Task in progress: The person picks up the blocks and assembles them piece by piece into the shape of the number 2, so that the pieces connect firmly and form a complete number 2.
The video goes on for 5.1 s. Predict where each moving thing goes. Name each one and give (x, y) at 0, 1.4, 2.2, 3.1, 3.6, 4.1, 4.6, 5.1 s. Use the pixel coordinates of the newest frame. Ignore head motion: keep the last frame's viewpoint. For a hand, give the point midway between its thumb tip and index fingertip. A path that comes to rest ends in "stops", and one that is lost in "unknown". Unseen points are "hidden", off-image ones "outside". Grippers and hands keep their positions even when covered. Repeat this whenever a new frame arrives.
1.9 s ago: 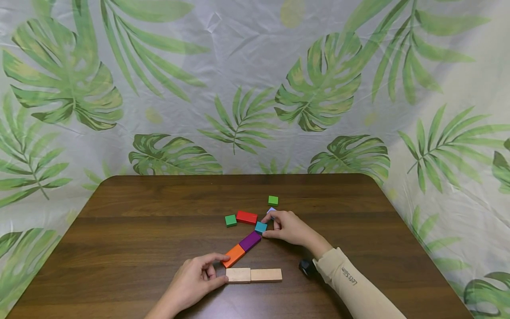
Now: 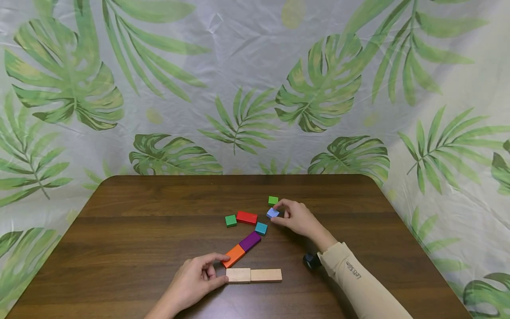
light blue square block: (273, 214) (267, 215) (257, 215) stops
right hand: (275, 214) (272, 216) (262, 215) (265, 214) stops

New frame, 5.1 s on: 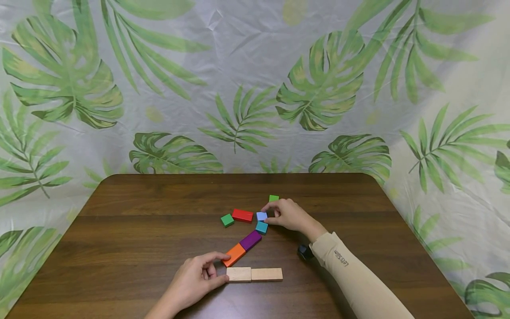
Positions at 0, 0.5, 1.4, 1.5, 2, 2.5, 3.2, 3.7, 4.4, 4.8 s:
right hand: (266, 217) (267, 216) (267, 216) (267, 216) (268, 214) (274, 205) (279, 200) (279, 199) (278, 200) (275, 199)

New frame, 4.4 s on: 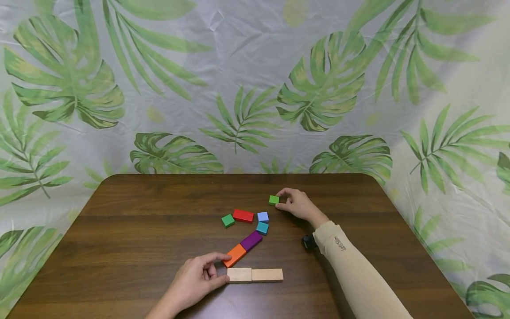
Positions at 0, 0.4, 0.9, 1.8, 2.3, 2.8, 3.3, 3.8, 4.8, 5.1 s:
lime green square block: (274, 199) (270, 200) (266, 202) (263, 202) (260, 204) (258, 205) stops
right hand: (279, 201) (276, 200) (272, 200) (268, 200) (265, 201) stops

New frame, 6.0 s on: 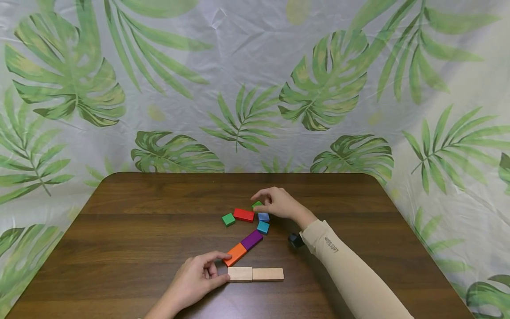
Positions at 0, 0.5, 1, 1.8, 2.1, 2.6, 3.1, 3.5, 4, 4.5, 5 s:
red rectangular block: (244, 214) (244, 214) (243, 214) (243, 215) (243, 215) (243, 216) (241, 209) (240, 205) stops
right hand: (256, 205) (251, 211) (249, 214) (249, 215) (249, 216) (249, 216) (248, 209) (246, 205) (244, 204) (247, 202) (249, 201)

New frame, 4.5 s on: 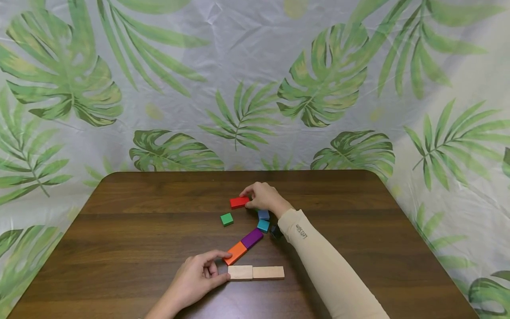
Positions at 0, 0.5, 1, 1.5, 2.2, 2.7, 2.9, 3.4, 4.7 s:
right hand: (246, 201) (249, 200) (249, 200) (248, 200) (248, 198) (247, 198) (244, 200) (235, 210) (230, 216)

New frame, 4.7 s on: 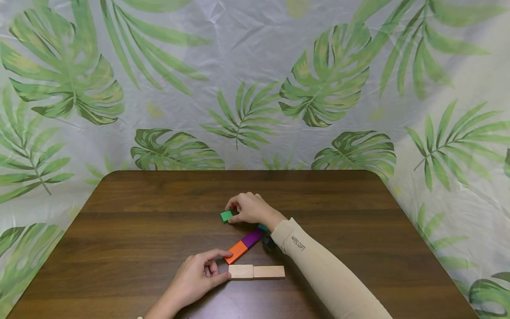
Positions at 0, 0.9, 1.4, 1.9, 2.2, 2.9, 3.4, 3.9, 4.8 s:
right hand: (231, 216) (230, 212) (231, 211) (231, 209) stops

